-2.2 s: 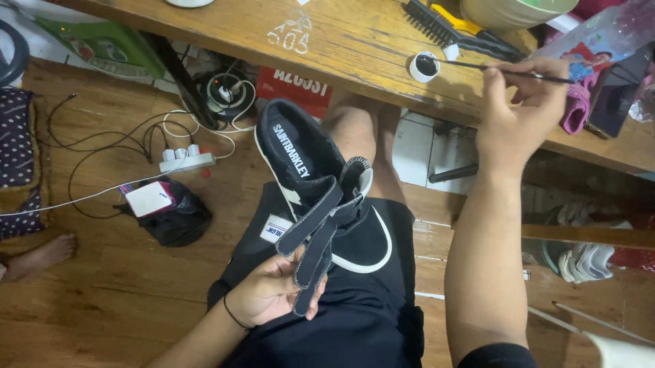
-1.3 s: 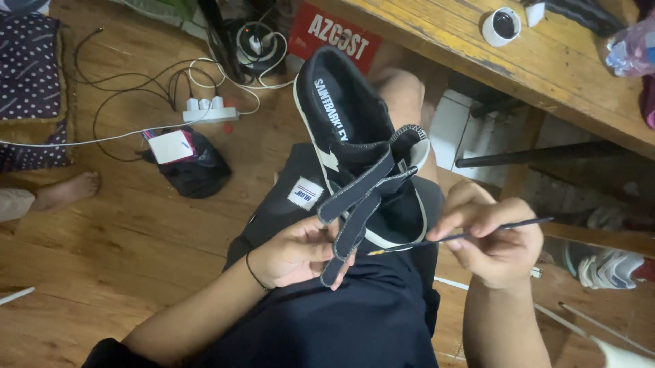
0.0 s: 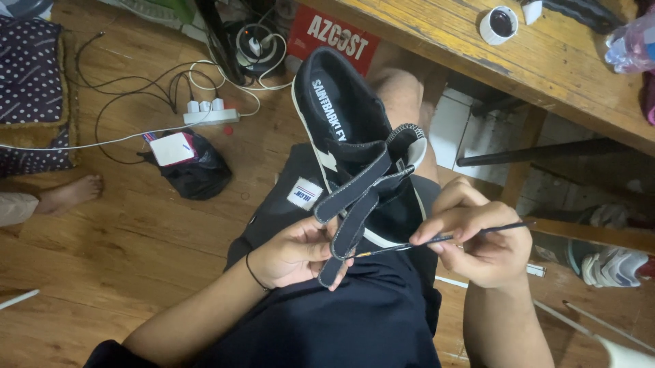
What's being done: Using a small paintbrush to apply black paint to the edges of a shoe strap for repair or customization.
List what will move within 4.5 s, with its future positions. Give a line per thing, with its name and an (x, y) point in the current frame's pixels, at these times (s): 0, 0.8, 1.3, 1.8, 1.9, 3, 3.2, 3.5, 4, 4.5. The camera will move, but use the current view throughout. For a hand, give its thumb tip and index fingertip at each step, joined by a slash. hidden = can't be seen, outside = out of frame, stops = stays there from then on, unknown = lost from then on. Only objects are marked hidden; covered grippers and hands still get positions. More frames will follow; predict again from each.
thin black paintbrush: (438, 240) (435, 242) (440, 239) (438, 245) (443, 236) (448, 235) (444, 245) (450, 244) (460, 233) (445, 237)
right hand: (432, 242)/(459, 240) (425, 243)/(450, 243) (431, 239)/(452, 241) (427, 245)/(450, 247) (434, 239)/(456, 239) (441, 239)/(464, 241) (435, 245)/(460, 248) (440, 245)/(461, 246) (445, 238)/(471, 240) (438, 241)/(462, 239)

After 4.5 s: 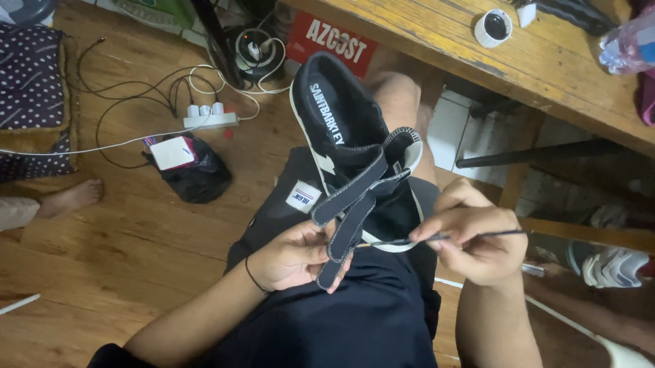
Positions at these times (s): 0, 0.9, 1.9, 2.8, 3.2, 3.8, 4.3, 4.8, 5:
thin black paintbrush: (443, 238) (445, 240) (448, 241) (447, 243) (457, 242) (454, 240) (435, 253) (435, 243) (436, 251)
right hand: (436, 243)/(460, 241) (434, 242)/(460, 242) (437, 242)/(462, 244) (437, 244)/(461, 247) (447, 244)/(473, 247) (440, 243)/(469, 244) (427, 257)/(456, 255) (427, 245)/(457, 246) (427, 250)/(458, 251)

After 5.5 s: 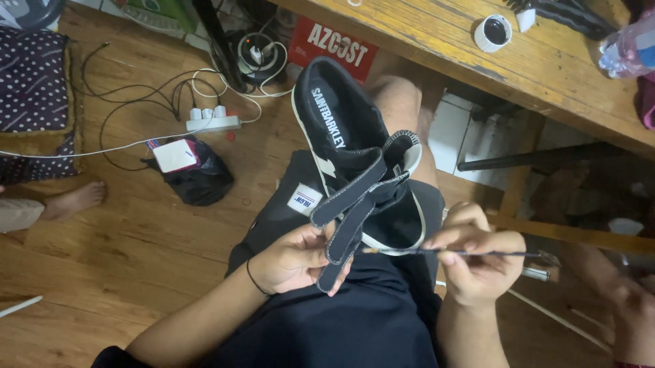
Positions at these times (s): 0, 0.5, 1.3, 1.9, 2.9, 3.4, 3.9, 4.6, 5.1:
thin black paintbrush: (448, 252) (453, 248) (457, 242) (482, 244) (576, 60) (597, 59) (527, 204) (457, 250) (454, 269)
left hand: (331, 258)/(330, 257) (330, 258)/(336, 257) (335, 258)/(336, 252) (332, 261)/(335, 255) (327, 262)/(345, 242) (328, 262)/(348, 236) (332, 260)/(337, 255) stops
right hand: (435, 254)/(466, 252) (438, 251)/(466, 250) (442, 245)/(471, 248) (477, 239)/(508, 242) (574, 49)/(593, 59) (593, 53)/(618, 67) (540, 207)/(561, 208) (458, 249)/(484, 247) (444, 270)/(479, 269)

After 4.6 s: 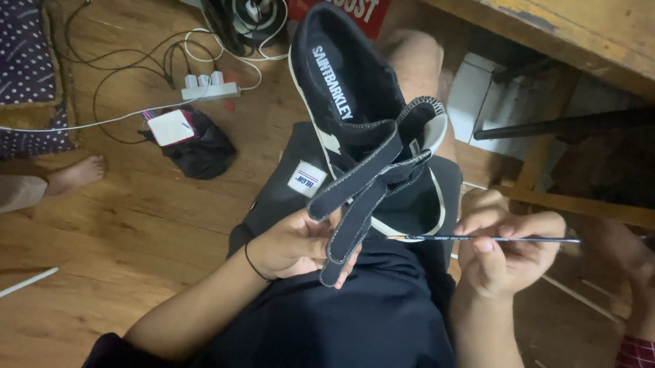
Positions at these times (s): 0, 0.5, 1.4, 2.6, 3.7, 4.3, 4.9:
thin black paintbrush: (478, 239) (476, 265) (481, 266) (473, 271) (463, 291) (420, 313) (419, 312)
right hand: (479, 239)/(510, 236) (464, 265)/(506, 266) (467, 266)/(511, 268) (462, 271)/(504, 276) (454, 291)/(507, 312) (433, 322)/(431, 309) (430, 316)/(425, 304)

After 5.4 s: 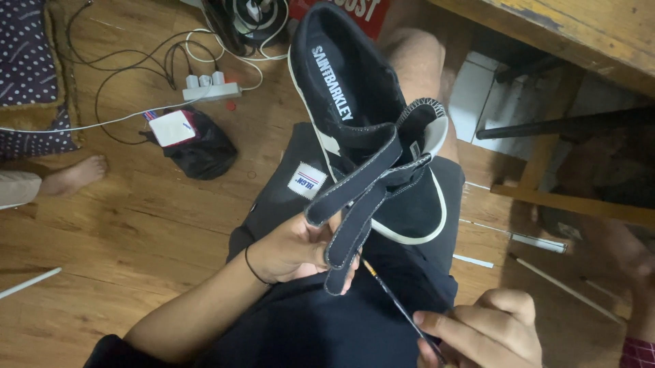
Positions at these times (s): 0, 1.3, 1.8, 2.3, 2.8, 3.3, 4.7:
black strap sneaker with white sole: (366, 129) (367, 129) (366, 130) (366, 129) (368, 130) (367, 130) (366, 144)
thin black paintbrush: (412, 322) (432, 312) (431, 311) (432, 311) (427, 312) (424, 311) outside
left hand: (328, 258)/(345, 254) (331, 256)/(343, 250) (330, 256)/(343, 252) (329, 256)/(341, 254) (330, 256)/(341, 250) (329, 256)/(342, 252) (327, 255)/(347, 222)
right hand: (423, 329)/(422, 315) (444, 316)/(439, 310) (441, 314)/(435, 304) (437, 314)/(435, 302) (436, 315)/(434, 301) (432, 314)/(433, 301) outside

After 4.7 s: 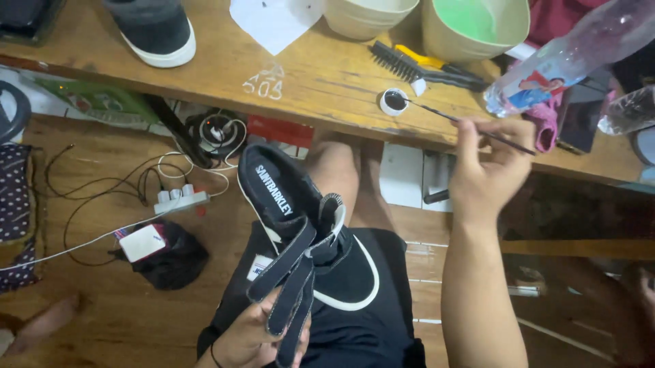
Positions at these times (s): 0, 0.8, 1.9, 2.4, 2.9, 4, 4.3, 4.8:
thin black paintbrush: (468, 125) (473, 113) (380, 257) (378, 259) (379, 256) (385, 258) (375, 260) (377, 264)
left hand: (287, 331)/(304, 298) (291, 332)/(303, 302) (286, 333)/(298, 324) (286, 332)/(298, 323) (281, 336)/(300, 314) (280, 334)/(299, 323) stops
right hand: (469, 120)/(486, 129) (474, 109)/(495, 117) (382, 250)/(394, 248) (378, 254)/(390, 252) (377, 252)/(388, 249) (386, 256)/(398, 251) (376, 259)/(386, 253) (378, 262)/(389, 256)

